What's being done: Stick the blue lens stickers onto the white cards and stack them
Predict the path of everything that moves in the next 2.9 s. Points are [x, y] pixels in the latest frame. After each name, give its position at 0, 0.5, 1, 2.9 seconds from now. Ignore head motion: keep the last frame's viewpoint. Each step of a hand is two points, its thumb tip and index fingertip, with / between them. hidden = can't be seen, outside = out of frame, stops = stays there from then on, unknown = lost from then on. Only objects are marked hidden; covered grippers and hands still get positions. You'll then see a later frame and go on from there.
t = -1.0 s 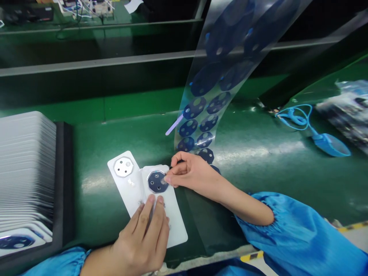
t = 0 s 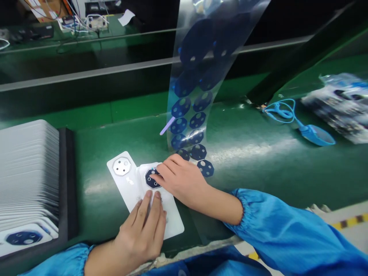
white card (phone back panel): [163, 200] [162, 205] [168, 229] [26, 242]
round blue lens sticker: [154, 179] [154, 181] [159, 199] [43, 232]
left hand: [163, 214]/[164, 206] [168, 220]/[160, 213] [178, 217]/[146, 204] [33, 253]/[8, 206]
right hand: [153, 173]/[162, 176] [155, 167]/[163, 173] [171, 193]/[170, 191] [28, 144]/[35, 132]

